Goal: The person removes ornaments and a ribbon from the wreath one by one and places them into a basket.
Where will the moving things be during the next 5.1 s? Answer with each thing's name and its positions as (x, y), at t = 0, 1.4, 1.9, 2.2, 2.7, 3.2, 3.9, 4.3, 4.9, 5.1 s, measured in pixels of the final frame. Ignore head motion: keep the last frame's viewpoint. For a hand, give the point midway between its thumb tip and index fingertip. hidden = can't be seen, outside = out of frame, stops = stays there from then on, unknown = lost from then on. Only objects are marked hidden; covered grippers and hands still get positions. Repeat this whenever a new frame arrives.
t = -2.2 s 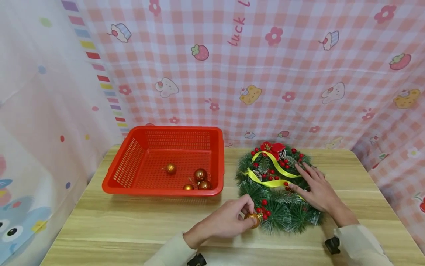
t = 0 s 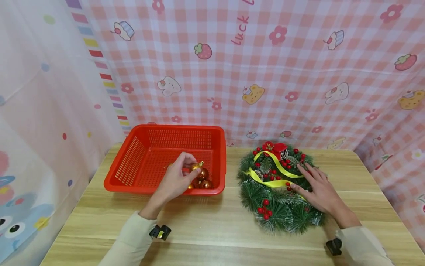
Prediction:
small gold ball ornament: (197, 169) (201, 152) stops
yellow ribbon: (280, 170) (280, 170) (280, 170) (280, 170) (280, 170) (280, 170) (302, 184) (304, 183) (307, 190) (302, 178)
left hand: (198, 165) (225, 168) (225, 167) (225, 167) (227, 167) (276, 176) (283, 178) (279, 173) (281, 184) (285, 177)
right hand: (290, 172) (292, 172) (313, 167) stops

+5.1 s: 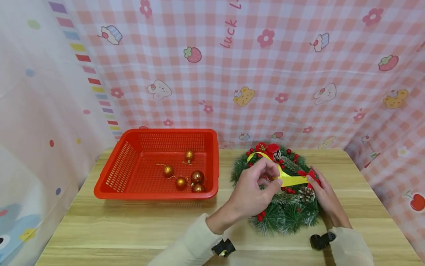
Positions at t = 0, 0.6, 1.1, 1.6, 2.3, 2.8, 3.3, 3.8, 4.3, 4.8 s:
yellow ribbon: (289, 180) (255, 185) (208, 151) (199, 167) (209, 174) (209, 174) (223, 172) (219, 164) (186, 149) (150, 149)
left hand: (276, 178) (224, 150) (161, 134) (144, 144) (171, 157) (223, 162) (225, 163) (221, 156) (189, 144) (150, 138)

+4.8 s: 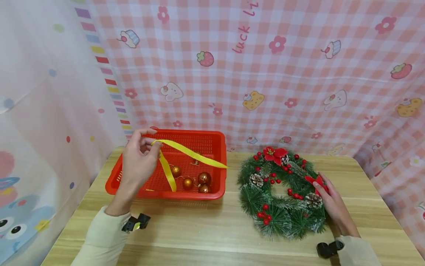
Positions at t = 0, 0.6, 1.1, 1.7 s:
yellow ribbon: (163, 148) (154, 160) (164, 164) (168, 176)
left hand: (161, 137) (146, 143) (153, 147) (154, 150)

